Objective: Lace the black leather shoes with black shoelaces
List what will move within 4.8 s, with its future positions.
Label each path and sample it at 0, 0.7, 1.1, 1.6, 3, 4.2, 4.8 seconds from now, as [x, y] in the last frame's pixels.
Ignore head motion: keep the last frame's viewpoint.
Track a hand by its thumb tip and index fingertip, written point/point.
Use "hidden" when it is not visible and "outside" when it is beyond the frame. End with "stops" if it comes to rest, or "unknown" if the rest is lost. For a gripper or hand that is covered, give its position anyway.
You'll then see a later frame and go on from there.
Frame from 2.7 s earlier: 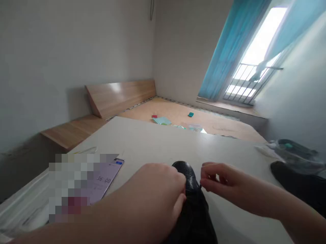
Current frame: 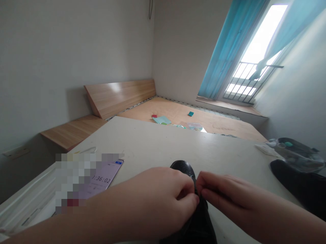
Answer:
black leather shoe: [199, 213] [198, 226] [198, 226] [198, 226] [200, 221] [190, 217] [190, 220]
black shoelace: [198, 195] [196, 202] [204, 206] [214, 219] [202, 202] [194, 203] [198, 201]
left hand: [199, 197]/[179, 216] [176, 201]/[161, 216] [191, 208]/[183, 224] [208, 232]/[210, 231] [203, 194]/[204, 196] [198, 194]/[198, 195] [197, 202]/[201, 199]
right hand: [199, 192]/[206, 206] [219, 200]/[233, 210] [220, 209]/[228, 222] [215, 221]/[216, 220] [205, 201]/[205, 210] [203, 202]/[195, 206] [200, 199]/[201, 205]

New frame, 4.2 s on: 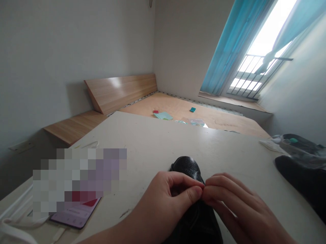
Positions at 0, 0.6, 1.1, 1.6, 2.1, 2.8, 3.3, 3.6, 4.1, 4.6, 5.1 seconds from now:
black leather shoe: [199, 213] [198, 216] [197, 220] [203, 224] [204, 232] [201, 225] [185, 175] [186, 172] [200, 212] [204, 210] [203, 208]
black shoelace: [202, 198] [206, 197] [207, 204] [212, 198] [213, 194] [209, 195] [201, 188] [203, 190] [205, 194] [203, 194] [203, 196]
left hand: [206, 189]/[205, 190] [205, 197]/[209, 195] [205, 206]/[210, 206] [198, 201]/[210, 206] [209, 207]/[212, 206] [202, 199]/[202, 199] [203, 217]/[207, 210] [202, 212]/[205, 204] [196, 196]/[194, 200] [196, 194]/[197, 198] [187, 199]/[191, 202]
right hand: [212, 198]/[203, 202] [207, 194]/[209, 200] [204, 191]/[206, 203] [202, 200]/[208, 209] [199, 196]/[201, 200] [199, 195]/[200, 200] [200, 195]/[204, 206] [201, 193]/[206, 209] [207, 186]/[208, 198] [204, 190]/[202, 195] [210, 186]/[205, 197]

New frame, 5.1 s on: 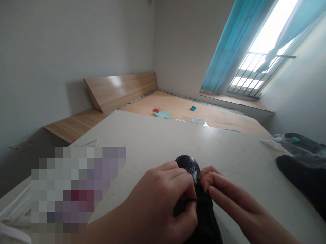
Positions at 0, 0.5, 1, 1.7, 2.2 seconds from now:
left hand: [185, 201]/[190, 205] [183, 203]/[184, 204] [191, 202]/[193, 204] [189, 206]/[189, 213] [190, 211]/[188, 216]
right hand: [210, 188]/[205, 199] [208, 185]/[203, 194] [206, 191]/[205, 198] [213, 188]/[216, 205] [213, 187]/[211, 199]

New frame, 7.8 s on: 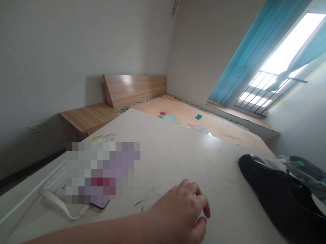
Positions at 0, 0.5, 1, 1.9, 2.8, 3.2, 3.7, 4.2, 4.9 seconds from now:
black leather shoe: hidden [220, 194] [202, 193] [219, 190] [219, 189] [232, 181] [223, 188] [216, 188] [214, 187]
black shoelace: hidden [223, 168] [223, 168] [224, 168] [209, 168] [216, 162] [208, 164] [232, 158] [203, 142]
left hand: [205, 225]/[210, 220] [192, 173]/[197, 160] [195, 173]/[200, 171] [207, 182]/[209, 177] [206, 166]/[205, 170] [212, 161]/[223, 169] [204, 160]/[207, 161] [205, 171]/[201, 169] [193, 140]/[208, 130]

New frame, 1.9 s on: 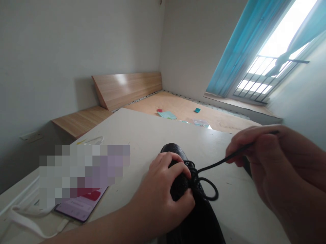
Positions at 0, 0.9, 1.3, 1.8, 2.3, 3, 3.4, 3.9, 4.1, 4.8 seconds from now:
black leather shoe: [196, 203] [193, 205] [201, 200] [195, 206] [192, 202] [189, 200] [190, 204] [190, 202] [186, 202] [187, 205]
black shoelace: [201, 174] [188, 172] [194, 165] [188, 166] [214, 157] [177, 140] [176, 153] [214, 151] [207, 156] [187, 172]
left hand: [186, 190]/[188, 183] [185, 170]/[184, 174] [185, 165]/[199, 175] [180, 163]/[185, 163] [184, 176]/[180, 172] [151, 140]/[171, 125] [171, 155]/[179, 153] [180, 167]/[180, 161] [179, 168]/[178, 147] [185, 168]/[183, 175]
right hand: [251, 131]/[236, 143] [192, 176]/[194, 184] [203, 155]/[204, 170] [191, 171]/[194, 179] [270, 125]/[280, 159] [188, 174]/[184, 168] [189, 162]/[192, 171] [271, 132]/[262, 157] unknown

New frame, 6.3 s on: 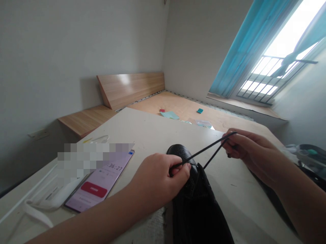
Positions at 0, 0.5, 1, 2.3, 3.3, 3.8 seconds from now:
black leather shoe: [196, 200] [197, 200] [198, 201] [199, 202] [191, 195] [205, 209]
black shoelace: [209, 148] [215, 145] [221, 147] [219, 175] [193, 176] [205, 174]
left hand: [189, 166]/[170, 179] [188, 159]/[194, 171] [185, 160]/[193, 167] [189, 170]/[200, 172] [216, 229]/[228, 220] [206, 208]/[214, 176]
right hand: [223, 136]/[226, 149] [246, 127]/[243, 139] [273, 127]/[259, 130] [232, 145]/[228, 149] [199, 193]/[183, 189] [214, 190]/[187, 168]

